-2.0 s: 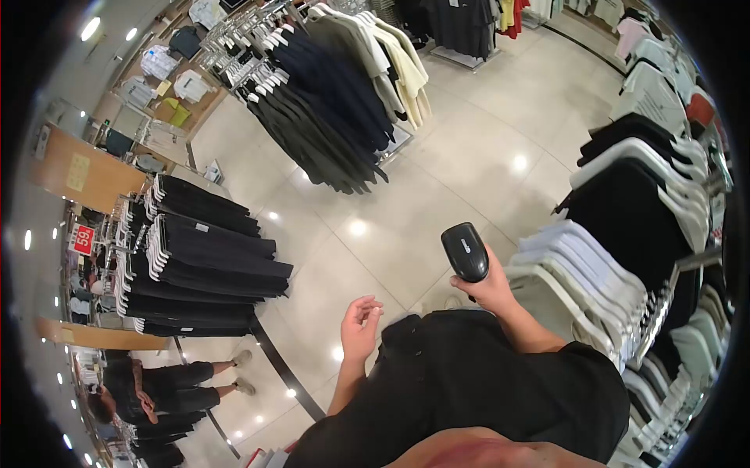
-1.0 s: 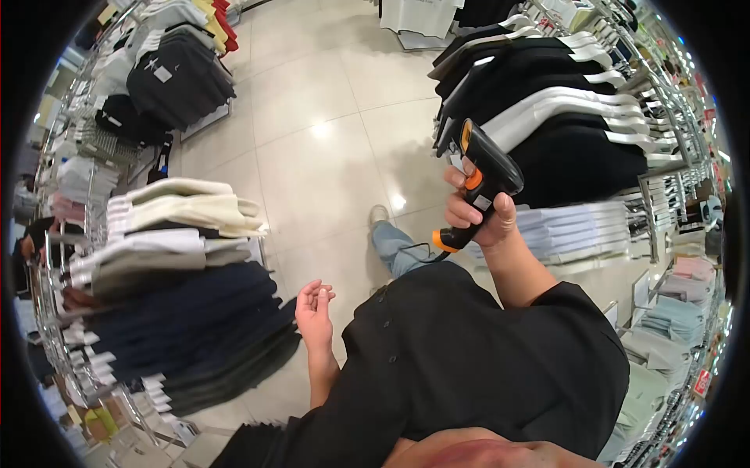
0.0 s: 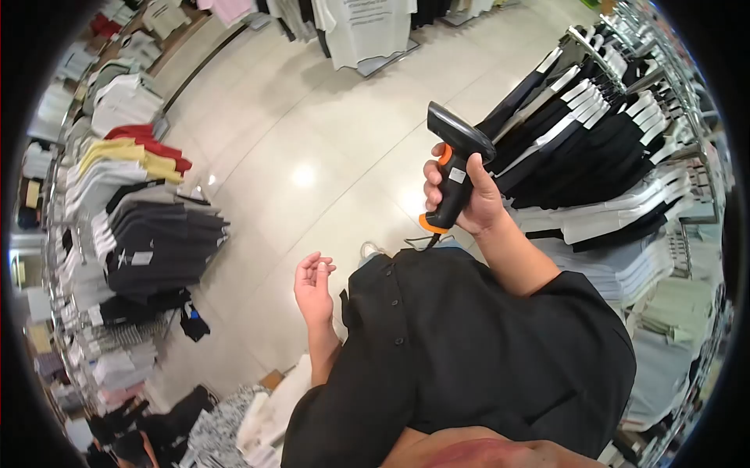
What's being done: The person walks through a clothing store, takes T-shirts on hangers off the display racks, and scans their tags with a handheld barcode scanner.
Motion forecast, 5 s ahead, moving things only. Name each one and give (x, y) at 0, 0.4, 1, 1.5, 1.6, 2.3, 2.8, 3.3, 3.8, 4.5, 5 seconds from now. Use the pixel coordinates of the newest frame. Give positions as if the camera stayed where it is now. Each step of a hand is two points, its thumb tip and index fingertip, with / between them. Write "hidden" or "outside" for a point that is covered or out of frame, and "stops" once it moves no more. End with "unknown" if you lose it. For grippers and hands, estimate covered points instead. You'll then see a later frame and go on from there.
black and orange barcode scanner: (457, 161) (418, 90) (425, 5) outside outside (526, 42) (538, 57) (525, 22) outside (480, 5) (461, 7)
navy T-shirt on white hanger: (510, 103) (510, 103) (510, 103) (510, 103) (510, 103) (510, 103) (510, 103) (529, 75) (511, 52) (501, 47) (495, 54)
left hand: (322, 264)/(319, 254) (294, 188)/(296, 183) (319, 59)/(318, 57) (361, 10)/(364, 10) outside outside/(462, 1) (494, 11)/(498, 15) (507, 4)/(513, 8) (527, 12)/(527, 15) outside (510, 1)/(509, 5)
right hand: (477, 151)/(431, 152) (417, 90)/(404, 93) (425, 5)/(414, 7) outside outside (515, 40)/(538, 44) (527, 53)/(549, 60) (514, 22)/(544, 28) outside (468, 5)/(487, 10) (449, 2)/(477, 18)

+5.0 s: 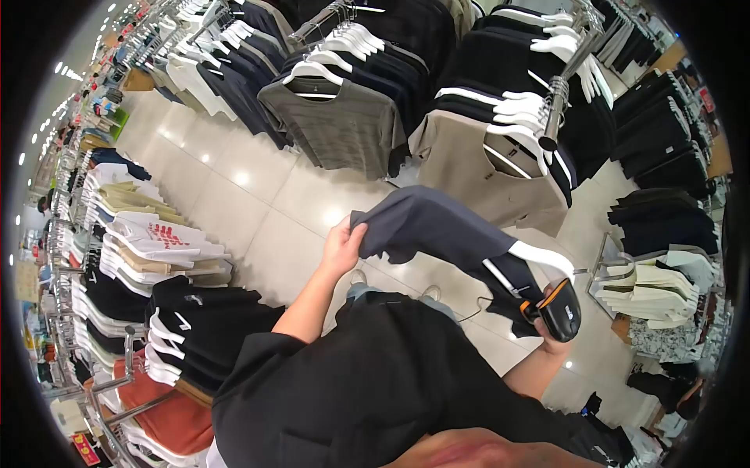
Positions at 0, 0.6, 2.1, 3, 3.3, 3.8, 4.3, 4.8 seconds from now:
black and orange barcode scanner: (558, 311) (539, 311) (540, 296) (548, 310) (543, 302) (558, 297) (553, 299) (541, 289)
navy T-shirt on white hanger: (451, 236) (441, 248) (439, 227) (418, 226) (417, 233) (436, 223) (447, 221) (445, 227)
left hand: (364, 222)/(369, 223) (340, 215)/(345, 214) (338, 209)/(340, 211) (354, 203)/(377, 184) (358, 235)/(375, 202) (324, 212)/(353, 195) (294, 227)/(367, 202) (354, 239)/(360, 228)
right hand: (530, 328)/(558, 286) (511, 321)/(543, 277) (510, 309)/(541, 262) (517, 324)/(543, 278) (513, 318)/(545, 267) (526, 310)/(553, 275) (523, 311)/(549, 276) (515, 305)/(540, 264)

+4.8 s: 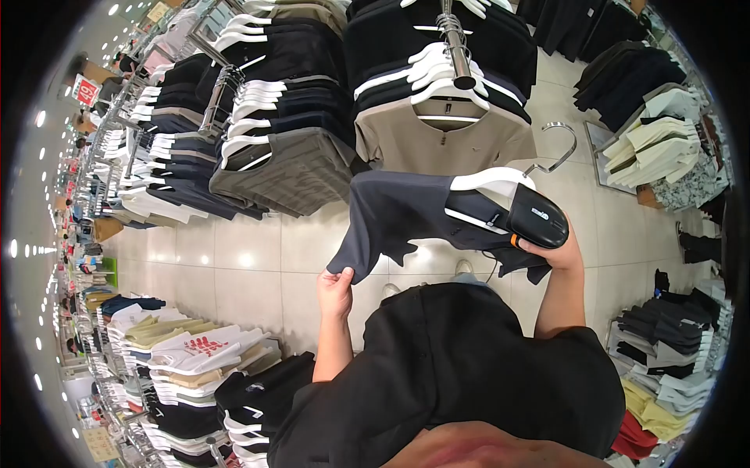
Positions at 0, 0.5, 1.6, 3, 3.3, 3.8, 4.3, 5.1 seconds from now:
black and orange barcode scanner: (537, 219) (505, 166) (388, 198) (146, 263) (124, 267) (113, 266) (101, 277) (95, 272)
navy T-shirt on white hanger: (422, 213) (428, 212) (352, 186) hidden hidden hidden hidden hidden
left hand: (349, 268)/(350, 256) (348, 263)/(350, 254) (277, 276)/(284, 276) (168, 306)/(171, 305) (134, 296)/(135, 296) (122, 284)/(123, 284) (109, 282)/(110, 281) (96, 280)/(97, 279)
right hand: (520, 248)/(523, 196) (497, 191)/(493, 166) (381, 216)/(389, 215) (148, 266)/(149, 263) (126, 271)/(126, 267) (113, 268)/(114, 266) (101, 277)/(102, 277) (95, 272)/(96, 271)

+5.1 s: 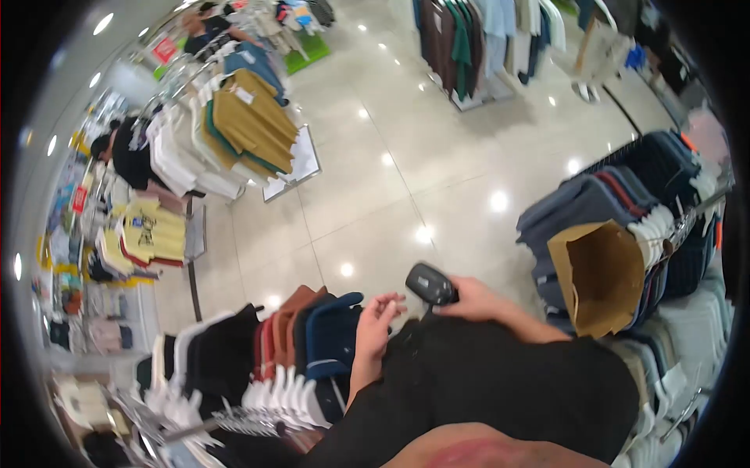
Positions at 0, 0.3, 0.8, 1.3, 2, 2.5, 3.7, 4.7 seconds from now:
black and orange barcode scanner: (431, 285) (439, 200) (453, 105) (497, 83) (592, 75) (621, 68) (690, 135) (725, 233)
left hand: (393, 303)/(395, 295) (396, 206)/(401, 202) (433, 102)/(443, 102) (479, 75)/(488, 77) (555, 58)/(553, 59) (609, 60)/(607, 62) (683, 126)/(682, 129) (722, 217)/(721, 216)
right hand: (439, 310)/(436, 288) (441, 222)/(443, 207) (443, 112)/(455, 113) (490, 85)/(499, 89) (586, 72)/(591, 78) (614, 63)/(620, 71) (686, 126)/(688, 136) (725, 222)/(722, 231)

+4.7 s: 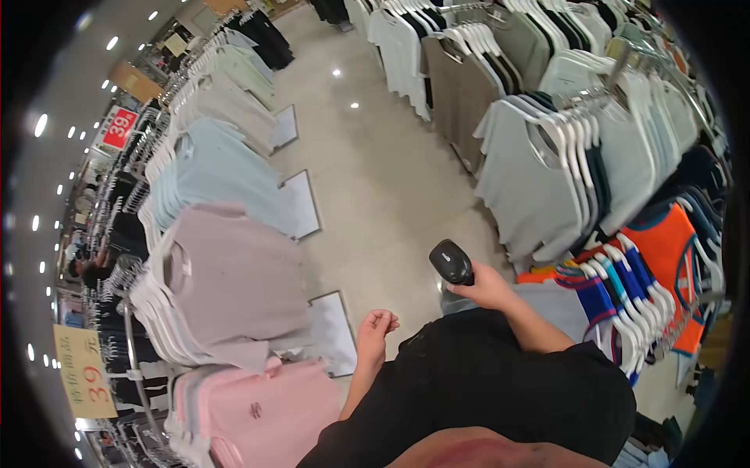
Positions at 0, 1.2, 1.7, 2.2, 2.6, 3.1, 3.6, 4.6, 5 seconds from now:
black and orange barcode scanner: (451, 263) (348, 73) (333, 49) (318, 32) (309, 17) (304, 16) outside outside outside
pale green T-shirt on white hanger: hidden hidden hidden (354, 11) (354, 11) (354, 11) (354, 11) (347, 4) (320, 13)
left hand: (386, 313)/(390, 314) (318, 104)/(321, 107) (314, 66)/(316, 67) (322, 41)/(324, 41) (313, 23)/(316, 25) (308, 19)/(310, 20) (294, 18)/(296, 19) (293, 13)/(295, 14) (290, 14)/(291, 15)
right hand: (451, 290)/(455, 271) (343, 79)/(351, 77) (332, 52)/(337, 51) (319, 33)/(321, 34) (308, 19)/(312, 19) (305, 17)/(306, 15) outside outside outside

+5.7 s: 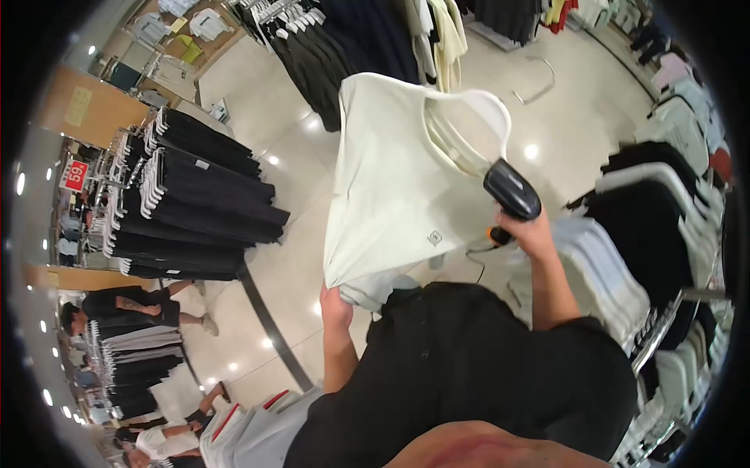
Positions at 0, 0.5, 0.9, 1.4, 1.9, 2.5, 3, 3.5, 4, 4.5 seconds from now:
black and orange barcode scanner: (511, 193) (502, 97) (521, 75) (548, 38) (598, 48) (653, 68) (654, 69) (689, 127) (715, 193) (728, 243)
pale green T-shirt on white hanger: (404, 187) (442, 136) (469, 113) (480, 67) (537, 77) (604, 107) (654, 106) (676, 167) (677, 239) (691, 277)
left hand: (337, 276)/(342, 263) (382, 118)/(381, 105) (434, 56)/(432, 44) (489, 16)/(493, 4) (548, 25)/(547, 22) (604, 35)/(599, 33) (646, 59)/(642, 62) (685, 118)/(682, 117) (709, 183)/(707, 186) (722, 230)/(720, 233)
right hand: (496, 216)/(500, 195) (494, 111)/(505, 94) (513, 81)/(523, 72) (555, 47)/(554, 40) (600, 53)/(600, 49) (645, 63)/(650, 67) (650, 64)/(657, 69) (685, 118)/(691, 127) (713, 182)/(714, 191) (727, 233)/(727, 240)

